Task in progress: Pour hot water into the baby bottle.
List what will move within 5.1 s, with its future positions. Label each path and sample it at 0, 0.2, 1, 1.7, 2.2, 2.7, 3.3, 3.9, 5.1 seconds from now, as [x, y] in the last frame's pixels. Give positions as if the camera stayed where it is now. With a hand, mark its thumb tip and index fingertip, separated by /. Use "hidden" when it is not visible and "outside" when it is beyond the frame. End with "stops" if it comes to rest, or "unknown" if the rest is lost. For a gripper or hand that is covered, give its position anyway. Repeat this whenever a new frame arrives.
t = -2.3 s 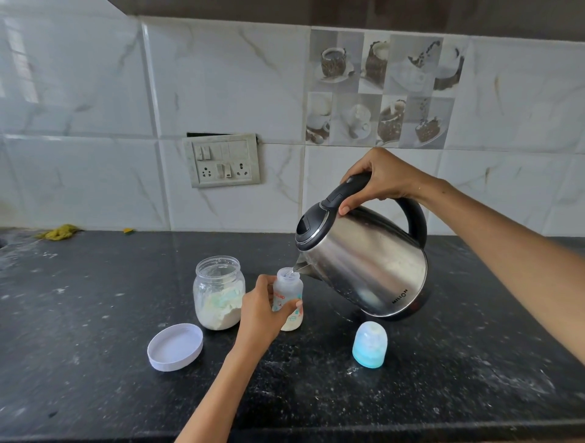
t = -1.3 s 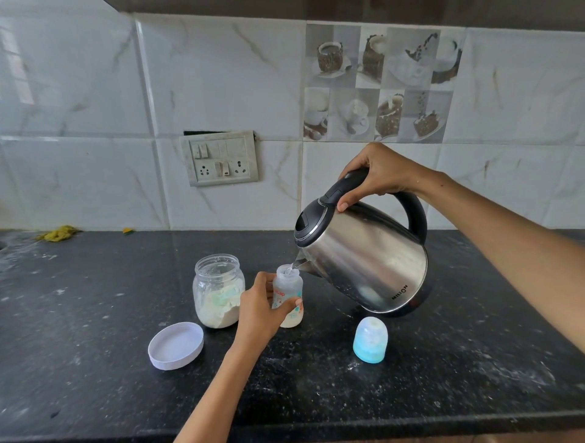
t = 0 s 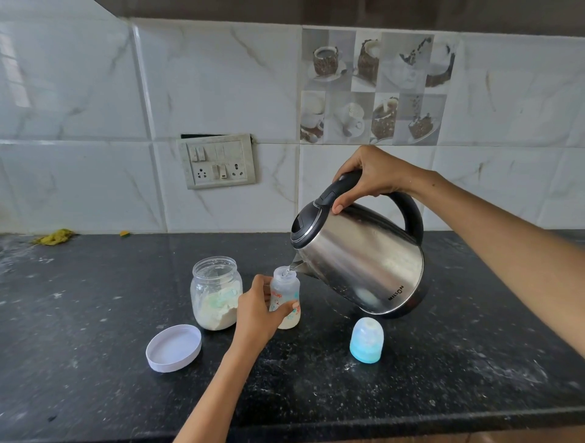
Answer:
right hand: [329, 210]/[334, 197] [328, 210]/[335, 197] [325, 208]/[333, 197] [324, 209]/[333, 196] [323, 208]/[333, 195] [323, 208]/[334, 195] [321, 208]/[336, 194] [322, 208]/[334, 195] [349, 196]/[353, 192]

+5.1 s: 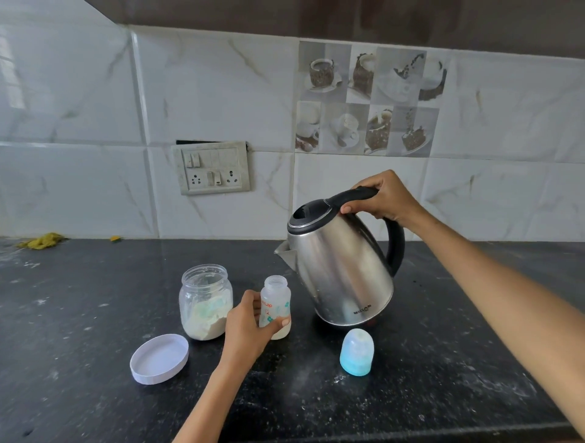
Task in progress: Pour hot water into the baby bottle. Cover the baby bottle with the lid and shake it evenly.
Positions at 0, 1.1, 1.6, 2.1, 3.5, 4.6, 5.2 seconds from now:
steel electric kettle: [341, 263] [330, 269] stops
clear printed baby bottle: [276, 307] [268, 321] [266, 326] [268, 332] [266, 337] [271, 334] [291, 325]
teal baby bottle lid with clear cap: [356, 353] [356, 353] [353, 347] [302, 307] [266, 296] [261, 282] [283, 275]
left hand: [286, 320]/[265, 300] [283, 336]/[258, 314] [281, 341]/[252, 316] [285, 332]/[261, 302] [288, 343]/[260, 303] [273, 306]/[274, 269] [296, 293]/[289, 275]
right hand: [341, 206]/[345, 202] [358, 274]/[362, 269] [332, 348]/[342, 332] [286, 318]/[305, 288] [264, 311]/[252, 268] [260, 343]/[271, 310] [257, 340]/[281, 305]

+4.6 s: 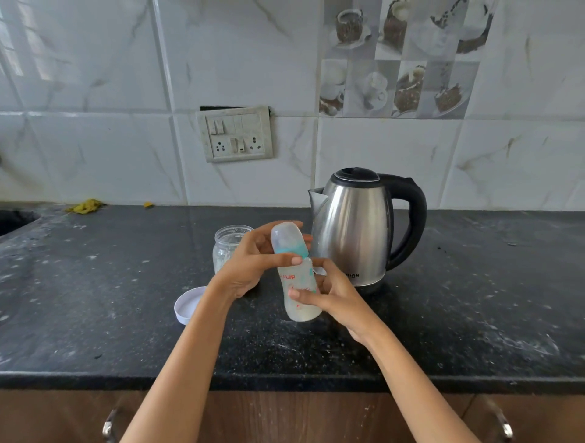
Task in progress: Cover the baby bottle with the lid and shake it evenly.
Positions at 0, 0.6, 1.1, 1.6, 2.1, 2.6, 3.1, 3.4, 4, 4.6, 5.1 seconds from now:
clear printed baby bottle: [299, 287] [318, 279] [323, 282] [324, 271] [323, 278] [322, 277] [323, 279] [322, 286] [320, 285] [321, 281] [325, 287]
teal baby bottle lid with clear cap: [289, 240] [310, 233] [322, 234] [308, 213] [319, 231] [317, 231] [308, 234] [318, 232] [311, 235] [308, 234] [320, 235]
left hand: [301, 261]/[301, 228] [323, 249]/[316, 233] [329, 252]/[331, 235] [334, 222]/[316, 213] [328, 249]/[328, 233] [334, 249]/[325, 237] [353, 238]/[322, 237] [354, 264]/[340, 250] [352, 255]/[335, 252] [354, 233]/[323, 244] [336, 226]/[331, 217]
right hand: [289, 294]/[298, 267] [286, 291]/[308, 262] [296, 294]/[307, 271] [296, 280]/[322, 256] [294, 286]/[306, 257] [294, 282]/[310, 256] [291, 279]/[306, 250] [297, 301]/[299, 271] [294, 302]/[300, 282] [293, 286]/[312, 265] [301, 303]/[303, 289]

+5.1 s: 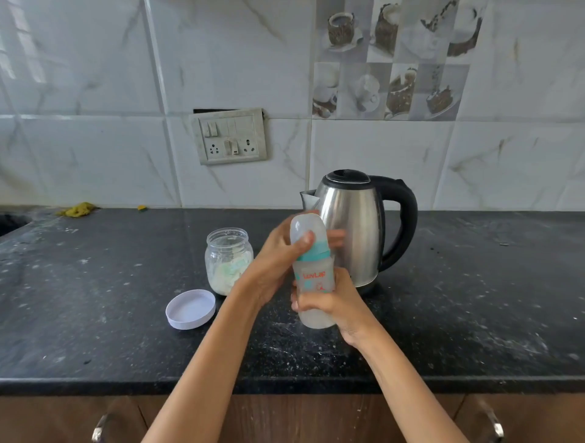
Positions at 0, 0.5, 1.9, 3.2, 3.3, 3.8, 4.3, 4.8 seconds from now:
clear printed baby bottle: [315, 289] [313, 307] [313, 301] [314, 302] [315, 305] [313, 326] [313, 303] [313, 300]
teal baby bottle lid with clear cap: [310, 237] [303, 252] [307, 259] [305, 254] [311, 257] [306, 270] [308, 265] [304, 262]
left hand: [324, 228]/[321, 219] [337, 252]/[323, 245] [323, 223]/[313, 246] [325, 250]/[300, 226] [319, 253]/[310, 235] [338, 269]/[322, 257] [318, 210]/[317, 250] [290, 204]/[316, 244]
right hand: [292, 305]/[294, 291] [293, 328]/[290, 310] [290, 314]/[296, 298] [292, 315]/[295, 300] [293, 321]/[294, 305] [294, 346]/[286, 321] [287, 310]/[295, 297] [293, 310]/[305, 300]

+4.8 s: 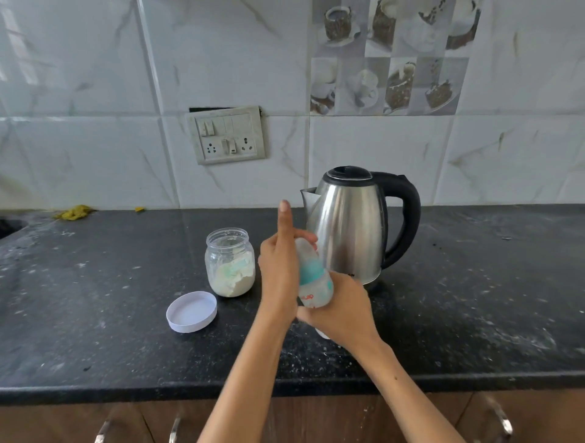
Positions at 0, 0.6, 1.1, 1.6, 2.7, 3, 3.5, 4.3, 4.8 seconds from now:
clear printed baby bottle: [317, 301] [314, 312] [323, 308] [337, 302] [352, 294] [349, 306] [349, 311] [335, 309] [336, 309]
teal baby bottle lid with clear cap: [307, 261] [307, 269] [316, 262] [343, 250] [373, 243] [365, 254] [361, 256] [337, 262] [340, 266]
left hand: [291, 203]/[319, 243] [317, 213]/[309, 256] [309, 231]/[322, 234] [342, 360]/[322, 259] [311, 324]/[307, 296] [312, 322]/[307, 297] [310, 318]/[304, 297] [341, 339]/[324, 291] [353, 315]/[340, 298]
right hand: [297, 311]/[309, 300] [293, 326]/[300, 311] [287, 303]/[315, 258] [318, 282]/[350, 229] [338, 276]/[376, 222] [337, 278]/[374, 228] [336, 286]/[370, 228] [307, 301]/[336, 239] [304, 276]/[340, 245]

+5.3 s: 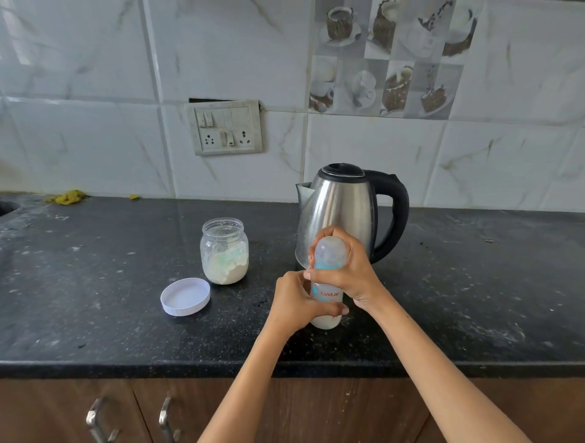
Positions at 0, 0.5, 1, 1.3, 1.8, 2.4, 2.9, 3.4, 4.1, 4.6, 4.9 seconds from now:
clear printed baby bottle: [326, 299] [326, 301] [325, 299] [325, 300] [324, 299] [322, 301] [339, 284] [339, 282] [314, 291] stops
teal baby bottle lid with clear cap: [330, 256] [330, 258] [328, 258] [329, 257] [327, 257] [326, 260] [359, 240] [346, 236] [318, 252] stops
left hand: [347, 310]/[330, 287] [345, 309]/[331, 283] [344, 311]/[329, 289] [343, 312]/[328, 289] [337, 306]/[325, 289] [311, 324]/[296, 272] [297, 307]/[296, 290] [294, 303]/[294, 291] [308, 254]/[310, 242] [323, 275]/[325, 253] [335, 276]/[323, 253]
right hand: [306, 274]/[315, 248] [309, 273]/[318, 240] [302, 273]/[315, 248] [303, 278]/[310, 252] [295, 267]/[316, 247] [298, 298]/[330, 234] [341, 247]/[374, 213] [318, 268]/[341, 214] [295, 304]/[307, 261] [296, 305]/[301, 277] [295, 302]/[304, 274]

